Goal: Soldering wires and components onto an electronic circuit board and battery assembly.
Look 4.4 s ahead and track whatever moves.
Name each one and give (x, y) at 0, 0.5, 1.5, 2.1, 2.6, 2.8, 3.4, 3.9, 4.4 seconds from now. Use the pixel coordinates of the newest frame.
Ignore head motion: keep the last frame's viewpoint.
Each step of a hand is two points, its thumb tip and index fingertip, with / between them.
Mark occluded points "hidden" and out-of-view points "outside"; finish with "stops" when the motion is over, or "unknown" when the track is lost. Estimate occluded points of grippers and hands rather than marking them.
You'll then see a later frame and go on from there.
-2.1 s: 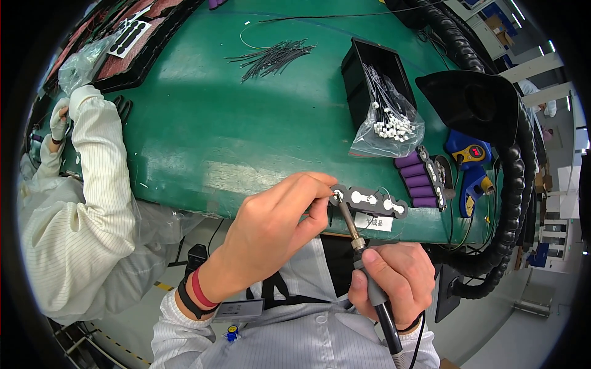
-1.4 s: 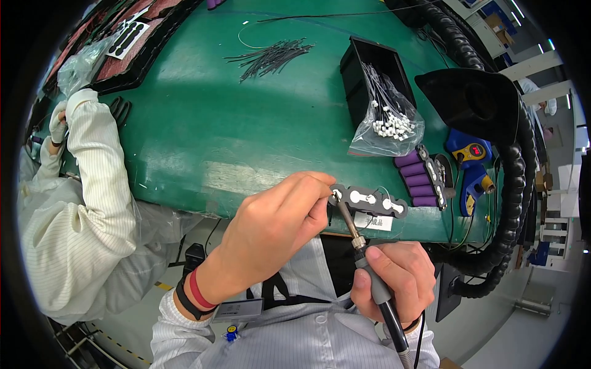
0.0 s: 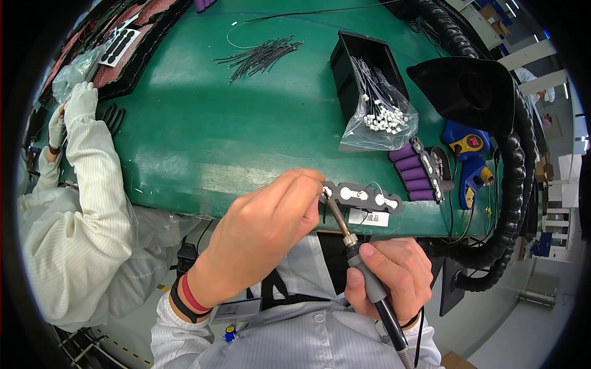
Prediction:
soldering iron: (368, 279) (372, 279) (480, 243) (495, 221) (499, 197) stops
purple battery pack with circuit board: (360, 196) (360, 196) (360, 196) (360, 196) (360, 196) (364, 197) (333, 209) (319, 214) (329, 200)
left hand: (305, 201)/(312, 191) (305, 200)/(311, 190) (296, 197)/(300, 190) (287, 193)/(291, 184) (298, 195)/(302, 185) (295, 196)/(297, 167) (257, 189)/(250, 138) (300, 228)/(298, 146) (321, 240)/(299, 147)
right hand: (349, 267)/(365, 247) (349, 265)/(368, 248) (479, 230)/(485, 215) (493, 205)/(495, 201) (456, 232)/(461, 221) (365, 221)/(388, 187) (357, 212)/(336, 207) (328, 224)/(306, 218) (330, 219)/(299, 217)

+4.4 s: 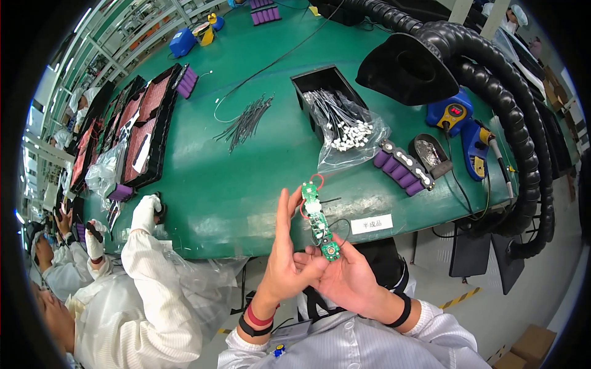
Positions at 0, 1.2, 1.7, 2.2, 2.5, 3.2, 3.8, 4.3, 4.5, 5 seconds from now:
purple battery pack with circuit board: (319, 221) (275, 218) (259, 211) (259, 210) (258, 210) (259, 211) (258, 210) (189, 186) (181, 181) (172, 182)
left hand: (324, 254)/(285, 189) (278, 228)/(265, 210) (262, 222)/(235, 208) (258, 223)/(244, 215) (256, 223)/(242, 213) (263, 222)/(234, 202) (264, 222)/(246, 209) (195, 196)/(182, 194) (188, 189)/(175, 188) (174, 193)/(155, 192)
right hand: (337, 235)/(310, 241) (352, 261)/(343, 266) (354, 258)/(346, 262) (354, 258)/(345, 262) (354, 257)/(347, 261) (356, 256)/(349, 260) (355, 254)/(349, 259) (366, 251)/(360, 253) (376, 249)/(370, 251) (405, 257)/(396, 260)

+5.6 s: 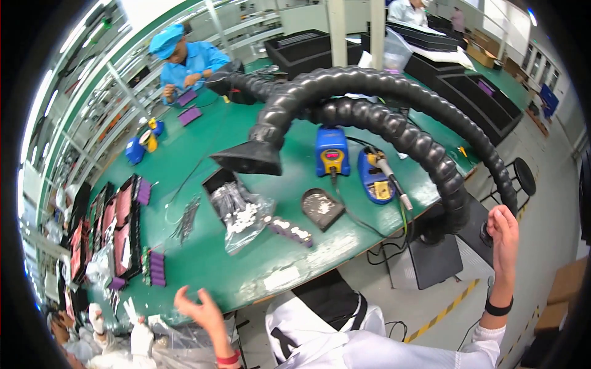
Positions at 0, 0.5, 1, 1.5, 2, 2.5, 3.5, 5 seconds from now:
purple battery pack: (291, 231) (291, 231) (290, 230) (294, 263) (297, 270) (320, 289) (303, 281) (285, 264)
left hand: (200, 294)/(184, 288) (272, 265)/(263, 252) (227, 243)/(223, 236) (279, 270)/(274, 251) (286, 276)/(280, 263) (320, 297)/(303, 276) (306, 288)/(283, 274) (287, 271)/(261, 276)
right hand: (497, 210)/(492, 216) (483, 266)/(477, 270) (297, 238)/(306, 216) (308, 270)/(303, 254) (314, 271)/(306, 257) (322, 288)/(325, 276) (312, 286)/(313, 267) (301, 267)/(298, 250)

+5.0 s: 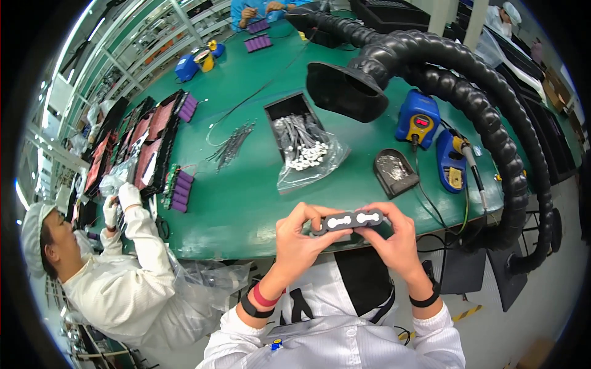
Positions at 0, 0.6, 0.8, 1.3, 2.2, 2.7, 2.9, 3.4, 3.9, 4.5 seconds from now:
soldering iron: (472, 164) (472, 164) (472, 164) (472, 164) (472, 164) (477, 164) (478, 172) (353, 256) (351, 249) (350, 248)
purple battery pack: (348, 221) (336, 211) stops
solder wire in long black sleeve: (251, 97) (251, 97) (251, 97) (256, 94) (295, 114) (279, 115) (273, 126) (266, 137) stops
left hand: (345, 230)/(315, 228) (243, 155)/(243, 152) (217, 147)/(222, 138) (210, 137)/(212, 134) (327, 250)/(328, 244) (295, 219)/(298, 214) (294, 221)/(296, 215) (297, 223)/(298, 215) (299, 222)/(300, 215) (302, 221)/(304, 213)
right hand: (360, 230)/(364, 210) (349, 221)/(352, 194) (344, 228)/(346, 189) (394, 230)/(404, 196) (347, 251)/(348, 246) (469, 160)/(476, 153) (474, 166)/(481, 160) (347, 258)/(358, 240) (341, 248)/(349, 232) (341, 250)/(345, 232)

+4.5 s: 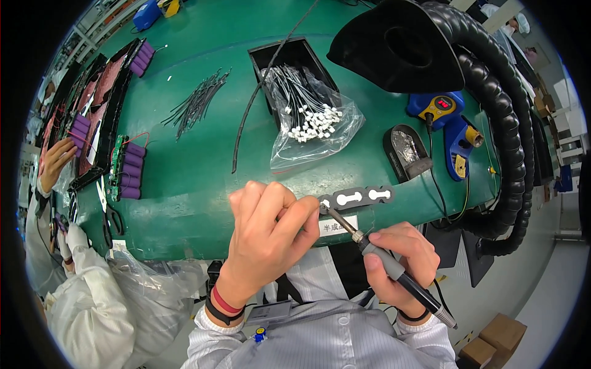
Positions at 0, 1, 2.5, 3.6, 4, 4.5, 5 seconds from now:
soldering iron: (390, 263) (414, 237) (452, 240) (424, 247) (423, 248) (423, 248) (441, 254)
solder wire in long black sleeve: (258, 92) (250, 92) (279, 87) (275, 96) (276, 96) (276, 96) (281, 95)
left hand: (306, 214)/(314, 207) (289, 209)/(293, 205) (337, 211)/(341, 207) (340, 209)/(347, 204) (342, 209)/(350, 201) (342, 207)/(348, 200) (342, 213)/(352, 206)
right hand: (363, 254)/(376, 236) (385, 241)/(397, 226) (425, 250)/(449, 216) (402, 244)/(413, 223) (402, 245)/(412, 224) (402, 249)/(412, 226) (419, 252)/(429, 229)

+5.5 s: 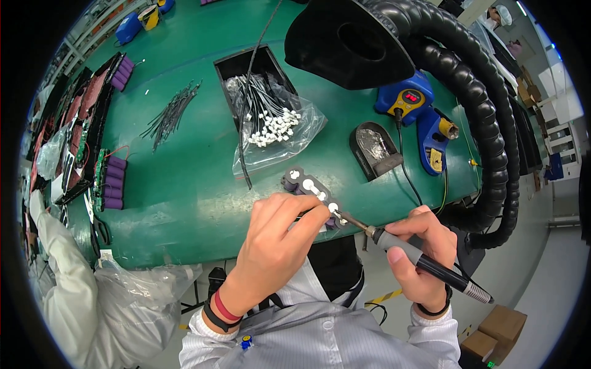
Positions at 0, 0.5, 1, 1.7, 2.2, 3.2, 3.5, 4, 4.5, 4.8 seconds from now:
soldering iron: (406, 253) (403, 252) (420, 230) (433, 211) (469, 197) (466, 151) stops
solder wire in long black sleeve: (244, 106) (244, 106) (248, 109) (264, 86) (247, 105) (217, 75) stops
black lead with white connector: hidden hidden hidden hidden hidden hidden hidden (231, 98) (205, 124) (223, 142)
left hand: (319, 222)/(325, 214) (322, 222)/(326, 215) (324, 224)/(326, 217) (296, 208)/(298, 204) (174, 187)/(172, 182) (277, 118)/(281, 104) (282, 121)/(283, 112) (213, 74)/(219, 62) (182, 109)/(176, 86) (190, 132)/(182, 116)

